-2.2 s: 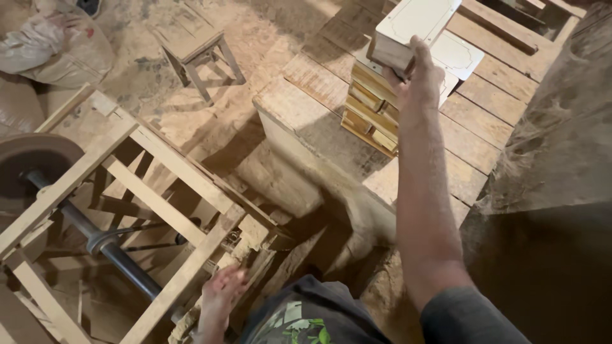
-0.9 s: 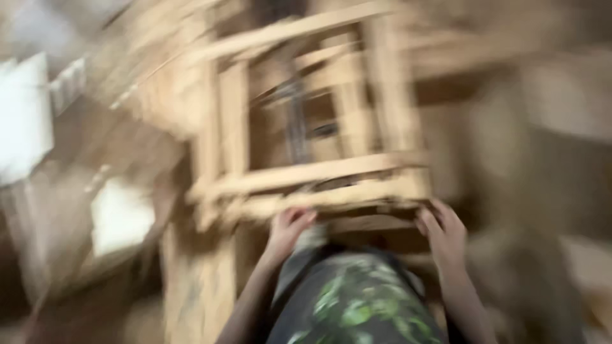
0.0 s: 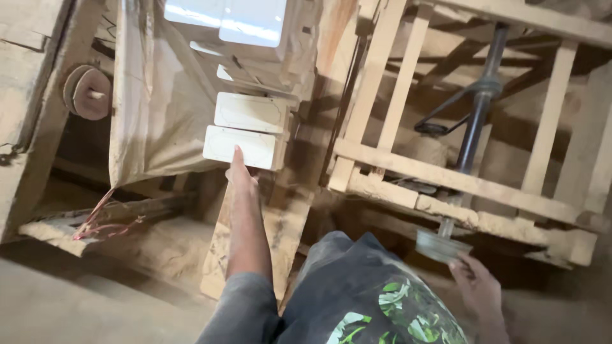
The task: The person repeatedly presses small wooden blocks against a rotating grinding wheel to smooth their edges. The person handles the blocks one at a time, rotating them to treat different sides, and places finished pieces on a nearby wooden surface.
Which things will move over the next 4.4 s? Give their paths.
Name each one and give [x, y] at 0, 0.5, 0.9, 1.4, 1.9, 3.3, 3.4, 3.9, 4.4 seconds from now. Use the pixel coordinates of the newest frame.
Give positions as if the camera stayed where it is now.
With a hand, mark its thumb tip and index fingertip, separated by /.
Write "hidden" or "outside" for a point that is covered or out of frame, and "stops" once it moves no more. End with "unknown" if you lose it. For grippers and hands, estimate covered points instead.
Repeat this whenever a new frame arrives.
white-faced wooden block: [243, 148] [235, 160] [363, 208] [594, 290] [596, 296] outside [597, 309] [574, 306] [577, 307]
left hand: [235, 148]/[241, 154] [234, 159]/[238, 161] [337, 224]/[329, 195] [460, 280]/[482, 227] [458, 269]/[475, 245] [474, 300]/[496, 245] [506, 309]/[521, 247] [470, 286]/[491, 268] [468, 269]/[472, 263]
right hand: [454, 266]/[461, 255] [454, 262]/[459, 249] [457, 264]/[475, 230] [586, 276]/[557, 262] outside/[551, 277] [535, 279]/[510, 270] [556, 288]/[537, 281] [551, 291]/[510, 275] [532, 292]/[494, 276]

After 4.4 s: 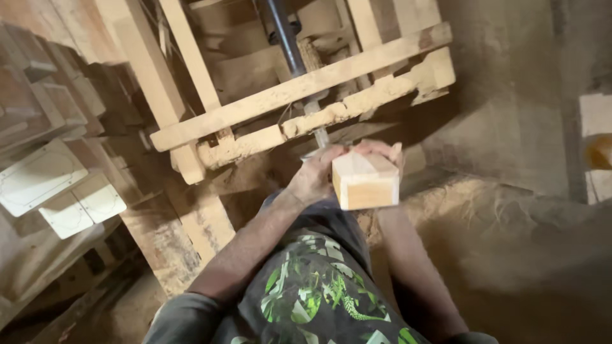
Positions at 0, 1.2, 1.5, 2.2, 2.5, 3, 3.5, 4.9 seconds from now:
white-faced wooden block: [365, 179] [330, 171] [307, 191] [334, 176] [371, 190] [363, 165] [356, 175] [357, 153]
left hand: [333, 165]/[340, 153] [294, 194]/[294, 165] [279, 208]/[279, 180] [312, 217]/[295, 167] [354, 212]/[343, 157] [339, 177]/[334, 145] [328, 171]/[330, 149] [342, 196]/[317, 167]
right hand: [392, 148]/[356, 155] [373, 148]/[355, 152] [348, 161]/[334, 167] [386, 140]/[354, 152] [404, 146]/[375, 155] [396, 127]/[356, 138] [380, 149]/[348, 156] [377, 166]/[363, 150]

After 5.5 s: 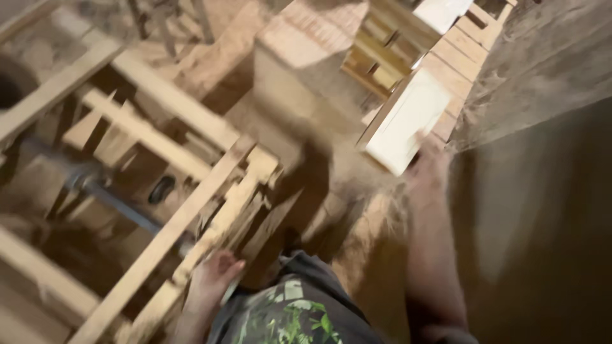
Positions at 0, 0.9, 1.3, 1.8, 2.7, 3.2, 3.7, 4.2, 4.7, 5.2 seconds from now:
white-faced wooden block: [405, 121] outside outside hidden hidden hidden hidden hidden hidden hidden
white-faced wooden block: outside outside outside outside outside [167, 343] [215, 249] [243, 245] [213, 285] [198, 343]
left hand: [243, 264]/[232, 255] [251, 232]/[238, 230] [215, 292]/[210, 294] outside outside [209, 343]/[164, 303] [217, 284]/[192, 258] [237, 286]/[220, 258] [207, 330]/[190, 294] outside/[180, 334]
right hand: [429, 136]/[418, 133] outside/[471, 11] [352, 154]/[351, 150] [275, 215]/[272, 208] [276, 265]/[273, 256] [204, 295]/[199, 273] [265, 209]/[243, 199] [278, 193]/[263, 215] [245, 245]/[240, 250] [238, 284]/[231, 290]

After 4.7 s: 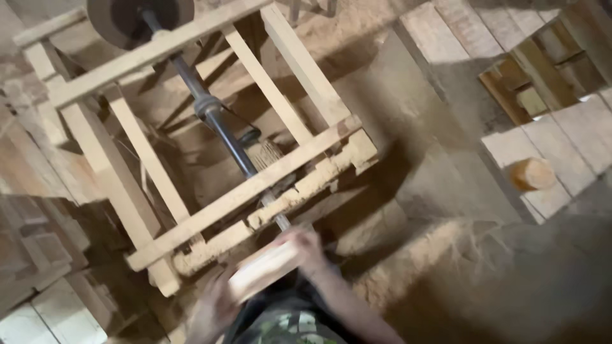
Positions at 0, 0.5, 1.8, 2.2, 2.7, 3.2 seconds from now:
white-faced wooden block: [265, 269] [245, 314] [271, 327] [262, 304] [302, 246] [288, 260]
left hand: [241, 307]/[235, 269] [225, 339]/[220, 303] [247, 302]/[263, 294] [256, 305]/[252, 277] [279, 286]/[262, 252] [256, 295]/[251, 263]
right hand: [294, 239]/[287, 241] [281, 273]/[272, 276] [291, 286]/[272, 295] [285, 260]/[265, 275] [348, 218]/[325, 215] [313, 236]/[300, 244]

